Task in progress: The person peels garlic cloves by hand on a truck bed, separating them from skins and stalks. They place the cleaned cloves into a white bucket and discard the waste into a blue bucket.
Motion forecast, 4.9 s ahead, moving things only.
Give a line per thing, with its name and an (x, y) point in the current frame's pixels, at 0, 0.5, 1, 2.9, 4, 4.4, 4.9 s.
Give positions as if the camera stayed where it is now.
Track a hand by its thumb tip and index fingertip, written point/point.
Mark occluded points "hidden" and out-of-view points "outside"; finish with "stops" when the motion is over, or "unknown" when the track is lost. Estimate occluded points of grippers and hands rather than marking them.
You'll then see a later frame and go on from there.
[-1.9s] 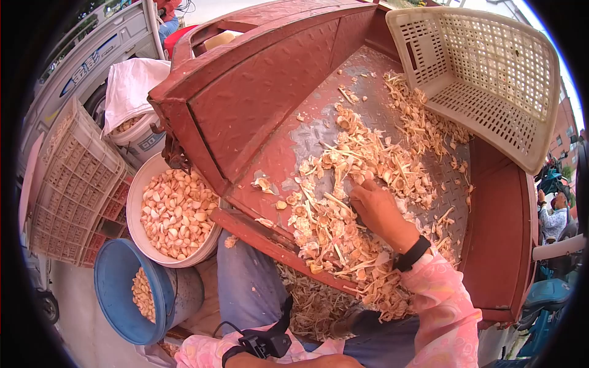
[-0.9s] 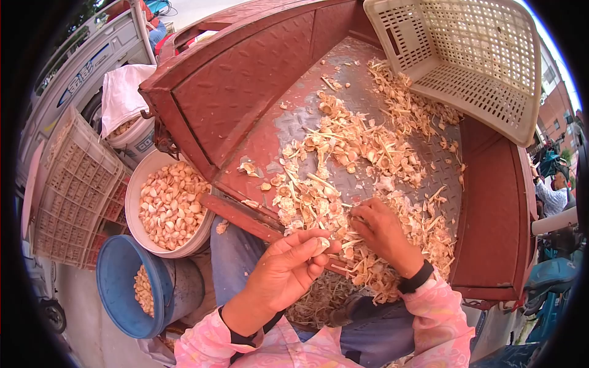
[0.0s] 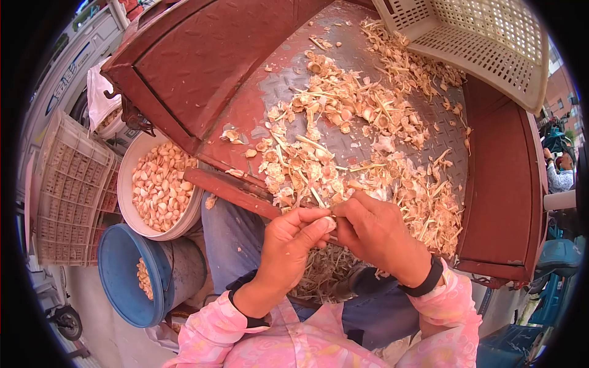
garlic clove: hidden hidden hidden hidden (370, 144) (364, 144) (367, 173)

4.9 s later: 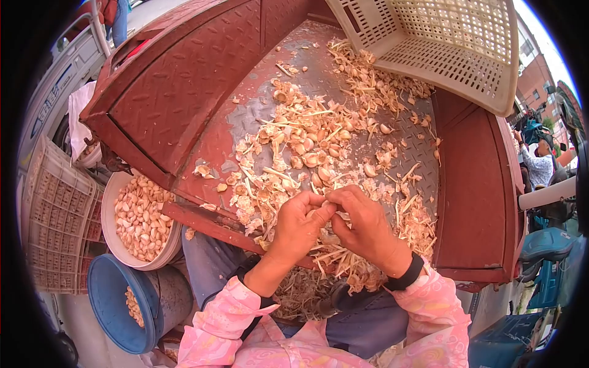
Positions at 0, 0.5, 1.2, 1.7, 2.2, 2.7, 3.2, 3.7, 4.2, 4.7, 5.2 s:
garlic clove: (326, 204) (329, 211) (329, 240) (316, 235) (318, 224) hidden hidden hidden hidden hidden hidden
garlic clove: hidden hidden hidden hidden hidden hidden hidden hidden (328, 159) (323, 203) hidden
garlic clove: hidden hidden hidden hidden hidden hidden hidden hidden (356, 165) (352, 183) (318, 222)
left hand: (331, 207)/(330, 203) (313, 219)/(320, 210) (325, 240)/(329, 230) (320, 210)/(325, 205) (322, 229)/(324, 217) (171, 244)/(176, 239) (126, 266)/(127, 261) (321, 135)/(321, 129) (328, 157)/(322, 163) (315, 184)/(327, 183) (324, 229)/(324, 213)
right hand: (338, 213)/(331, 197) (333, 213)/(326, 203) (342, 210)/(340, 200) (327, 214)/(323, 197) (332, 228)/(330, 221) (356, 181)/(360, 178) (344, 161)/(343, 152) (333, 136)/(330, 130) (356, 166)/(354, 162) (356, 184)/(354, 172) (332, 224)/(328, 216)

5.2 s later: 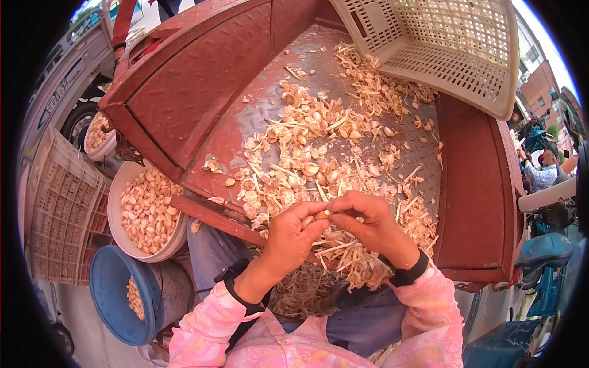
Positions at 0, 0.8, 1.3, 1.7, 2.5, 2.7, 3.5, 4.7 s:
garlic clove: hidden hidden (314, 224) (301, 223) hidden hidden hidden hidden
garlic clove: (322, 215) (312, 213) (306, 212) (292, 214) hidden hidden hidden hidden
left hand: (328, 223)/(327, 208) outside (298, 205)/(321, 201) (278, 202)/(307, 199) (135, 220)/(125, 206) (133, 217)/(127, 206) (301, 237)/(312, 214) (311, 214)/(309, 189)
right hand: (336, 217)/(331, 210) (352, 203)/(355, 202) (353, 197)/(355, 192) (357, 192)/(357, 187) (356, 192)/(356, 191) (354, 195)/(353, 193) (311, 258)/(310, 243) (352, 208)/(350, 196)

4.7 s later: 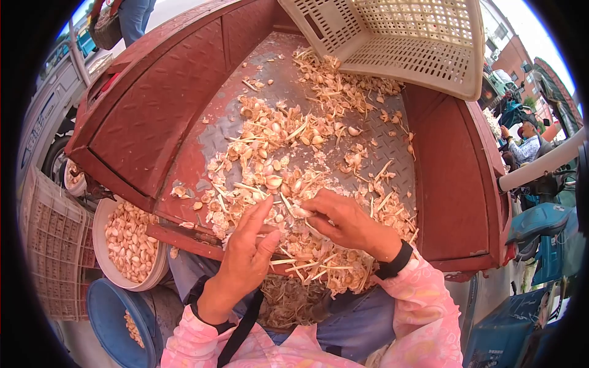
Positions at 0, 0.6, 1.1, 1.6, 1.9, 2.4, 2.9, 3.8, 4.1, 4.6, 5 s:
garlic clove: (300, 212) hidden hidden hidden (307, 244) hidden hidden hidden hidden hidden hidden
garlic clove: hidden hidden hidden hidden hidden (328, 195) (303, 235) hidden hidden hidden hidden
garlic clove: hidden hidden hidden hidden hidden hidden hidden hidden hidden (295, 206) (294, 223)
left hand: (270, 230)/(266, 204) (281, 211)/(304, 223) unknown
right hand: (316, 217)/(311, 205) (354, 168)/(354, 165) unknown

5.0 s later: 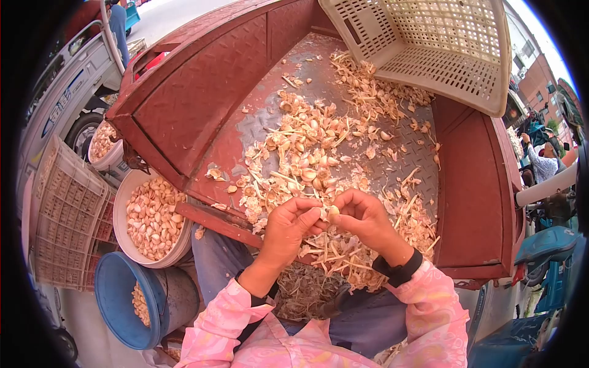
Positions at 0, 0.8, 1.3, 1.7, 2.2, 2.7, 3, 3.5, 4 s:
garlic clove: (329, 213) (304, 236) (285, 252) (297, 243) (308, 233) hidden hidden hidden hidden
garlic clove: hidden hidden hidden hidden hidden (348, 144) (321, 178) (321, 189) hidden

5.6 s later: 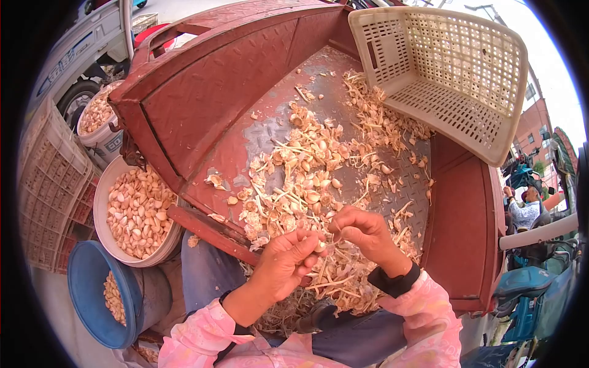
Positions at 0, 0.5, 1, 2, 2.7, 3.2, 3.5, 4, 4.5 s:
garlic clove: hidden hidden hidden (312, 196) (311, 197) (299, 232) (301, 242) (314, 259) (273, 238)

